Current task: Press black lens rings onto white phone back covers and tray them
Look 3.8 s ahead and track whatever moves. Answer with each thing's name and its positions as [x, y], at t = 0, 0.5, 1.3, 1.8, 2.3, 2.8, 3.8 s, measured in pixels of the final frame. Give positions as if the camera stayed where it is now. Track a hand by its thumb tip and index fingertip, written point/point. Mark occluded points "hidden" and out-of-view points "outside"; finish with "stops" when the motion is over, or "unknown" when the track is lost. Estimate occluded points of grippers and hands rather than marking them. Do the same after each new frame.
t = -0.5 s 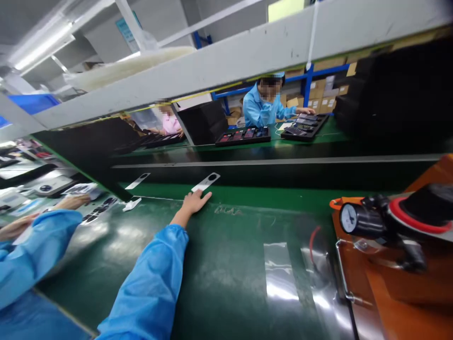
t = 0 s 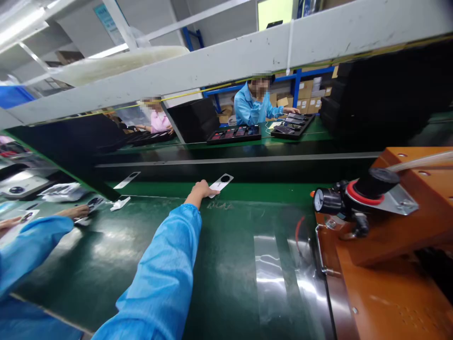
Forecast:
white phone back cover: [220, 184] [220, 204] outside outside outside outside outside
left hand: [216, 188]/[209, 185] [209, 211]/[207, 197] outside outside outside outside outside

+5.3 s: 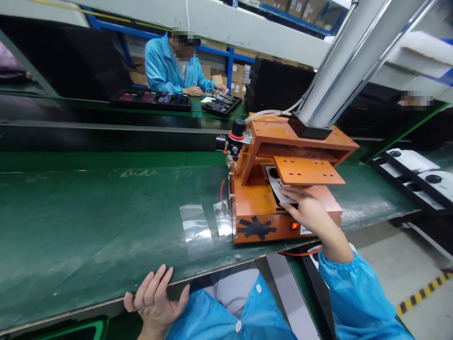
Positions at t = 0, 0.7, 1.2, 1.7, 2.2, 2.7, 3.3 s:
white phone back cover: [280, 187] [284, 198] stops
left hand: [187, 282]/[171, 272] [237, 239]/[217, 214] [254, 226]/[232, 204] [227, 263]/[222, 238] [183, 233]/[185, 225] [188, 228]/[186, 219] [185, 227]/[187, 223]
right hand: [285, 202]/[280, 190] [338, 224]/[353, 217] [327, 225]/[340, 217] [319, 243]/[327, 238] [213, 261]/[207, 261] [193, 241]/[190, 243] [186, 225]/[185, 227]

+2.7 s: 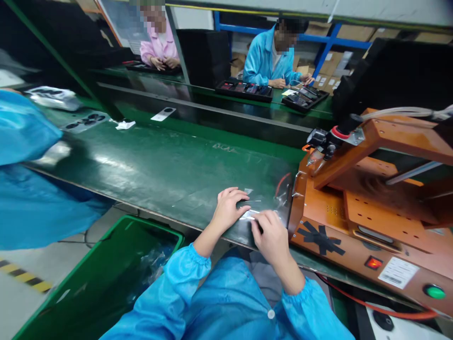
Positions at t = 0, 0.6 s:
right hand: [255, 221]/[251, 220] [250, 205]/[248, 206]

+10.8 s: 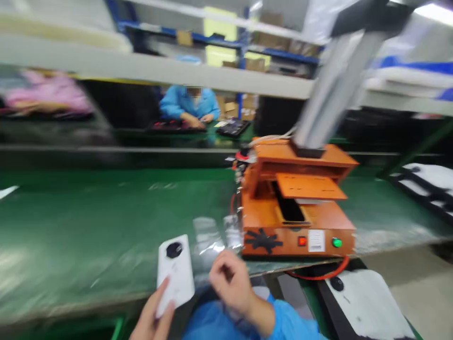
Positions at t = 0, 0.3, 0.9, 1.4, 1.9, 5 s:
white phone back cover: hidden [184, 271] [193, 266] [194, 266] [194, 266] hidden
right hand: [208, 275]/[214, 280] [194, 244]/[199, 248] [174, 246]/[176, 252] [179, 243]/[181, 248] [179, 243]/[182, 247] [334, 307]/[336, 292]

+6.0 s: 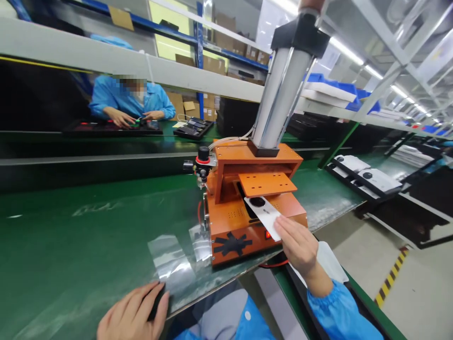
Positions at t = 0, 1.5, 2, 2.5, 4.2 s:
white phone back cover: [268, 216] [258, 209] stops
left hand: [159, 296]/[160, 285] [225, 251]/[203, 228] [233, 244]/[206, 224] [216, 281]/[209, 256] [170, 295]/[171, 279]
right hand: [285, 234]/[274, 225] [294, 225]/[296, 212] [295, 229]/[304, 221] [295, 243]/[300, 237] [189, 302]/[193, 301]

